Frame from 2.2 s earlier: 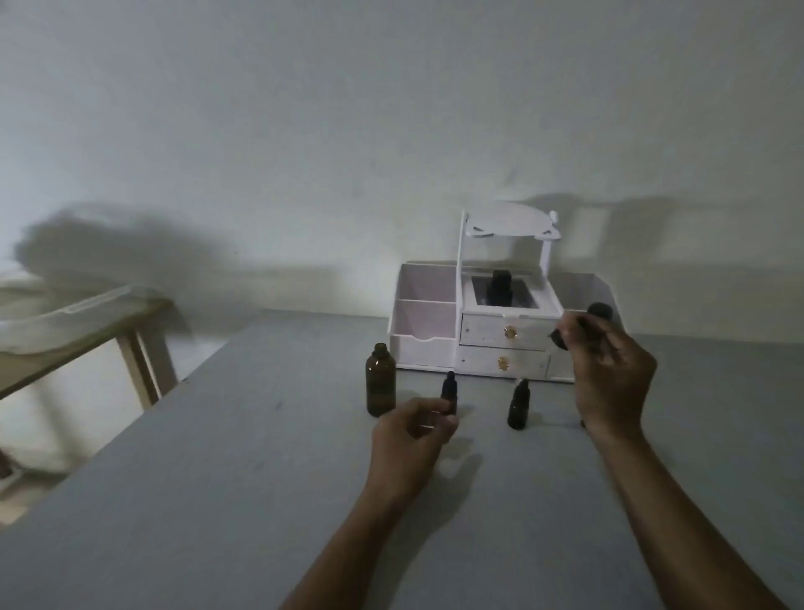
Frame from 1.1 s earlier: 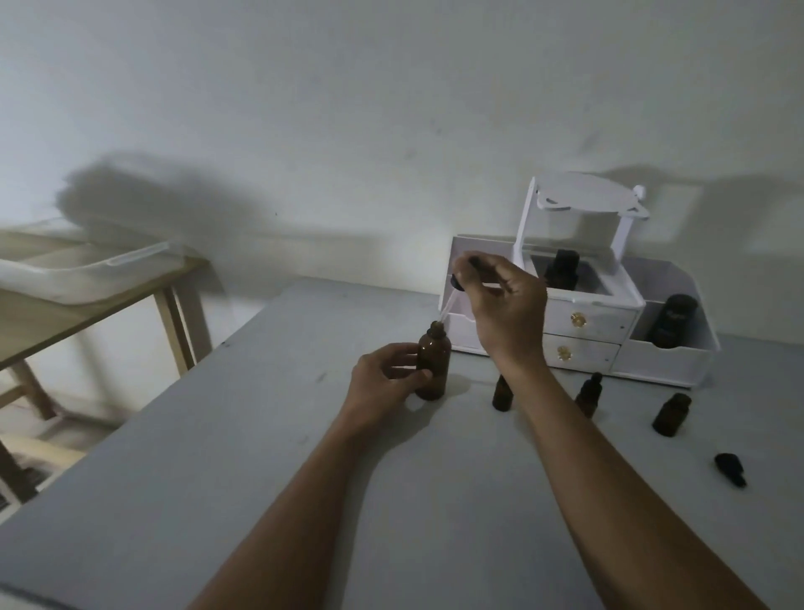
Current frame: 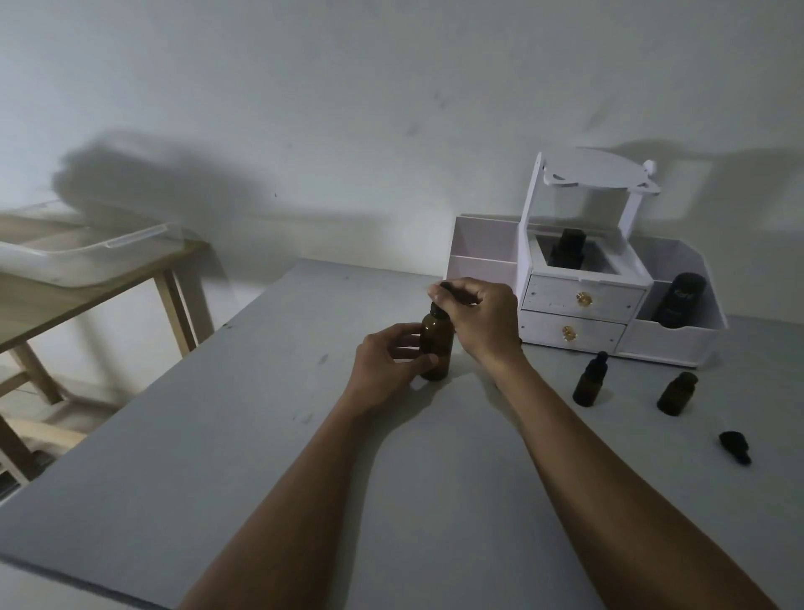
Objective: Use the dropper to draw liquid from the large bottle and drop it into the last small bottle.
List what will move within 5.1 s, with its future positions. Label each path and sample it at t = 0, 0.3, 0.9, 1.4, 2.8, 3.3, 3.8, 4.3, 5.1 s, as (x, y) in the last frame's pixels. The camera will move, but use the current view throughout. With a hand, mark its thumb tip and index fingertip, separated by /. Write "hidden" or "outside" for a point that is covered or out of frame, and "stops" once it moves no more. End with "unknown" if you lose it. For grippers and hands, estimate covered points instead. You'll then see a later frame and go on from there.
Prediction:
large black dropper cap with glass pipette: (442, 302) (442, 303) (442, 303) (445, 282) (779, 309) (757, 321) (745, 327) (743, 327) (648, 251)
left hand: (435, 359)/(424, 325) (435, 360)/(425, 325) (433, 360)/(425, 326) (430, 363)/(425, 327) (703, 403)/(669, 366) (691, 403)/(675, 370) (685, 402)/(674, 373) (688, 402)/(675, 371) (481, 359)/(482, 345)
right hand: (435, 283)/(437, 284) (436, 283)/(436, 291) (435, 283)/(436, 286) (436, 264)/(438, 266) (793, 287)/(787, 289) (767, 300)/(763, 302) (759, 304)/(752, 317) (754, 302)/(753, 305) (666, 230)/(683, 211)

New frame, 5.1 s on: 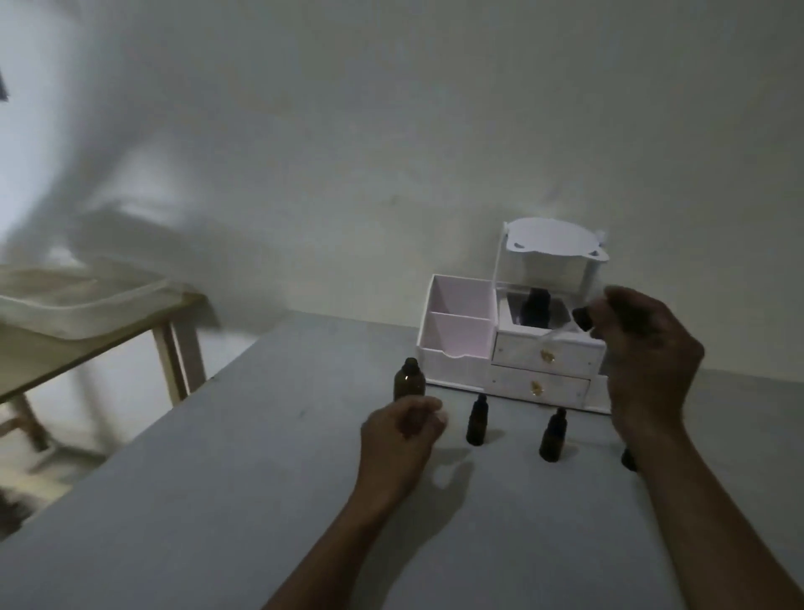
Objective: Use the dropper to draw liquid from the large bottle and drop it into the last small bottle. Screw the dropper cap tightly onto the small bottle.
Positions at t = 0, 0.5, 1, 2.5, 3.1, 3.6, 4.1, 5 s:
large black dropper cap with glass pipette: (585, 318) (456, 309) (431, 318) (411, 361) stops
small black dropper cap: (692, 503) (692, 503) (692, 503) (692, 503) (729, 481) (705, 415) (652, 430) (653, 430)
left hand: (444, 416)/(444, 402) (402, 406)/(395, 371) (405, 407)/(401, 374) (572, 512)/(577, 494) (669, 462)/(628, 419) (654, 454)/(623, 417) (654, 453)/(649, 433) (652, 454)/(653, 436)
right hand: (594, 303)/(608, 286) (457, 296)/(467, 287) (432, 306)/(438, 292) (689, 474)/(702, 457) (712, 481)/(728, 465) (687, 418)/(705, 400) (641, 435)/(651, 412) (649, 430)/(654, 404)

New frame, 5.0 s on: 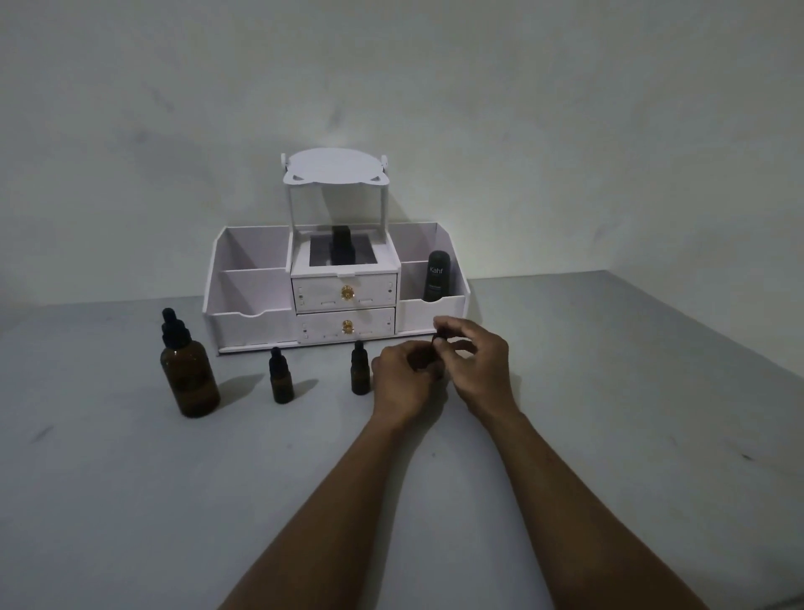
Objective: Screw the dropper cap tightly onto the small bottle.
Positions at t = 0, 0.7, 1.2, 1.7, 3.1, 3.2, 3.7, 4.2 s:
left hand: (441, 359)/(442, 343) (439, 358)/(438, 341) (439, 358)/(439, 340) (436, 359)/(438, 343) (440, 360)/(429, 337) (443, 366)/(420, 338) (326, 410)/(321, 383) (173, 387)/(142, 354)
right hand: (438, 338)/(440, 313) (437, 333)/(443, 308) (439, 338)/(439, 320) (435, 339)/(440, 325) (443, 339)/(444, 317) (449, 332)/(456, 309) (428, 325)/(431, 303) (187, 335)/(184, 297)

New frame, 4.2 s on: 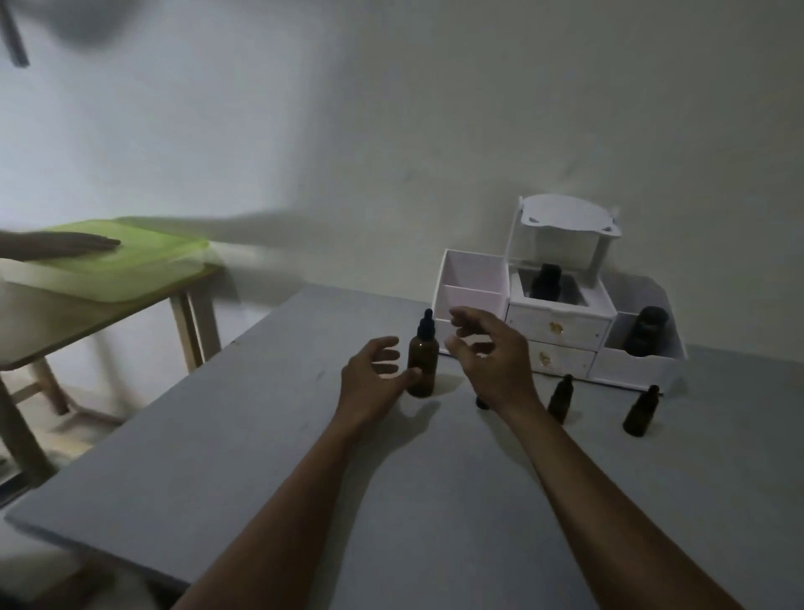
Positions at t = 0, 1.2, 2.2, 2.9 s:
left hand: (421, 370)/(400, 339) (423, 375)/(415, 345) stops
right hand: (449, 335)/(453, 306) (427, 325)/(433, 299) (424, 330)/(429, 309) (425, 327)/(430, 306)

